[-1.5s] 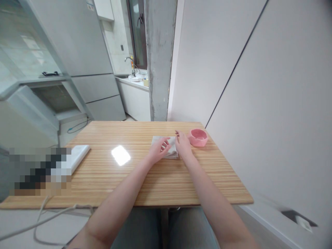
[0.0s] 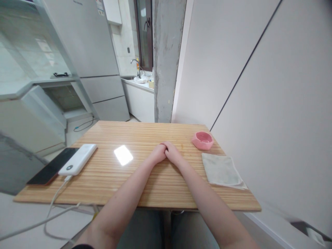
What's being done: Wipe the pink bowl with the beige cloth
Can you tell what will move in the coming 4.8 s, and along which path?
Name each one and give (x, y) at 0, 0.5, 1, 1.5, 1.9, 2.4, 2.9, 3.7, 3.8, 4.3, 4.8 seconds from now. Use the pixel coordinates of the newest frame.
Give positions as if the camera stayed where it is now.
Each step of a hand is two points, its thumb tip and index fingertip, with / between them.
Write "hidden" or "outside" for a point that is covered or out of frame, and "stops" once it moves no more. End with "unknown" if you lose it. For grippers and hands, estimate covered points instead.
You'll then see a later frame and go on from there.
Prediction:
beige cloth: (222, 170) (222, 170) (222, 170) (222, 170) (222, 170) (222, 170) (218, 169) (97, 164) (99, 166) stops
pink bowl: (203, 140) (203, 140) (187, 134) (160, 136) (125, 136) (119, 137) stops
left hand: (166, 152)/(170, 149) (170, 150)/(170, 153) (170, 147)/(170, 138) (161, 145)/(157, 143) (132, 140)/(127, 141) (126, 140)/(122, 141) (138, 141)/(138, 137) (111, 166)/(115, 159) (122, 162)/(125, 155) (170, 153)/(172, 150) (170, 154)/(171, 152)
right hand: (166, 150)/(159, 145) (194, 141)/(196, 135) (182, 139)/(183, 140) (173, 140)/(175, 133) (175, 138)/(176, 130) (174, 138)/(172, 138) (222, 167)/(219, 164) (180, 159)/(175, 157) (180, 155)/(175, 154) (169, 151)/(166, 152) (169, 151)/(166, 152)

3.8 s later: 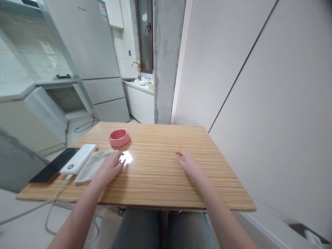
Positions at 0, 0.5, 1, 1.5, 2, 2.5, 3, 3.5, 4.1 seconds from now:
beige cloth: (96, 165) (96, 165) (96, 165) (96, 165) (96, 165) (96, 165) (96, 165) (100, 162) (145, 132)
pink bowl: (119, 138) (119, 138) (119, 138) (119, 137) (139, 133) (169, 144) stops
left hand: (122, 162)/(125, 155) (169, 154)/(170, 151) (169, 155)/(170, 153) (130, 136)/(126, 134) (145, 138)/(144, 137) (171, 153)/(171, 152) (171, 154)/(171, 152) (111, 165)/(106, 164) (142, 139)/(144, 134)
right hand: (178, 156)/(174, 155) (168, 152)/(165, 153) (168, 152)/(165, 153) (167, 147)/(166, 143) (172, 143)/(170, 141) (173, 143)/(171, 139) (174, 146)/(170, 141) (174, 144)/(170, 140) (172, 144)/(173, 147)

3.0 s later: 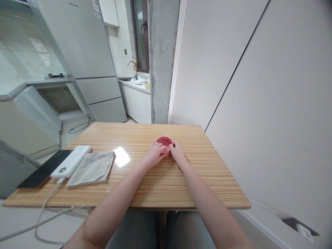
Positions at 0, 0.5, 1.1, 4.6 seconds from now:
beige cloth: (94, 168) (94, 164) (140, 133) (163, 144)
left hand: (168, 154)/(168, 152) (106, 167)/(101, 166) (138, 140)/(140, 134) (165, 153)/(167, 154)
right hand: (170, 146)/(166, 141) (171, 144)/(167, 140) (169, 144)/(170, 147) (169, 140)/(170, 137)

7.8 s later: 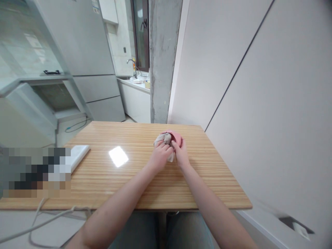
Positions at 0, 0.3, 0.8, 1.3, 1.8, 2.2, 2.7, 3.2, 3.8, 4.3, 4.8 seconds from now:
beige cloth: (164, 144) (167, 147) (166, 145) (167, 146) (167, 146) (170, 150) (169, 149) (169, 150) (168, 150) (163, 144) (152, 138)
left hand: (170, 153)/(173, 152) (168, 158)/(170, 159) (170, 155)/(174, 153) (168, 157)/(170, 159) (174, 156)/(175, 149) (166, 154)/(172, 151) (172, 155)/(173, 151) (167, 156)/(171, 154) (167, 156)/(171, 154) (159, 146)/(163, 138) (151, 141)/(152, 132)

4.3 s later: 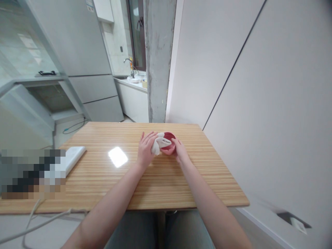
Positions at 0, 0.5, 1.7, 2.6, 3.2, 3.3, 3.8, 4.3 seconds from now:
beige cloth: (160, 143) (149, 137) (161, 143) (163, 144) (162, 139) stops
left hand: (156, 145)/(160, 137) (147, 141)/(148, 131) (163, 153)/(167, 151) (163, 155)/(168, 151) (162, 152)/(166, 149) (164, 153)/(167, 151) (162, 150)/(165, 149) (166, 151)/(169, 148)

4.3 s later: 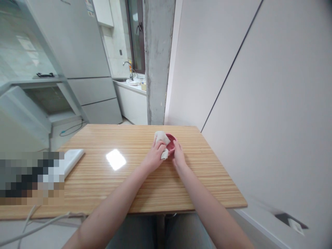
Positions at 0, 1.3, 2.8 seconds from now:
left hand: (165, 154)/(168, 150) (160, 152)/(164, 150) (161, 147)/(163, 137)

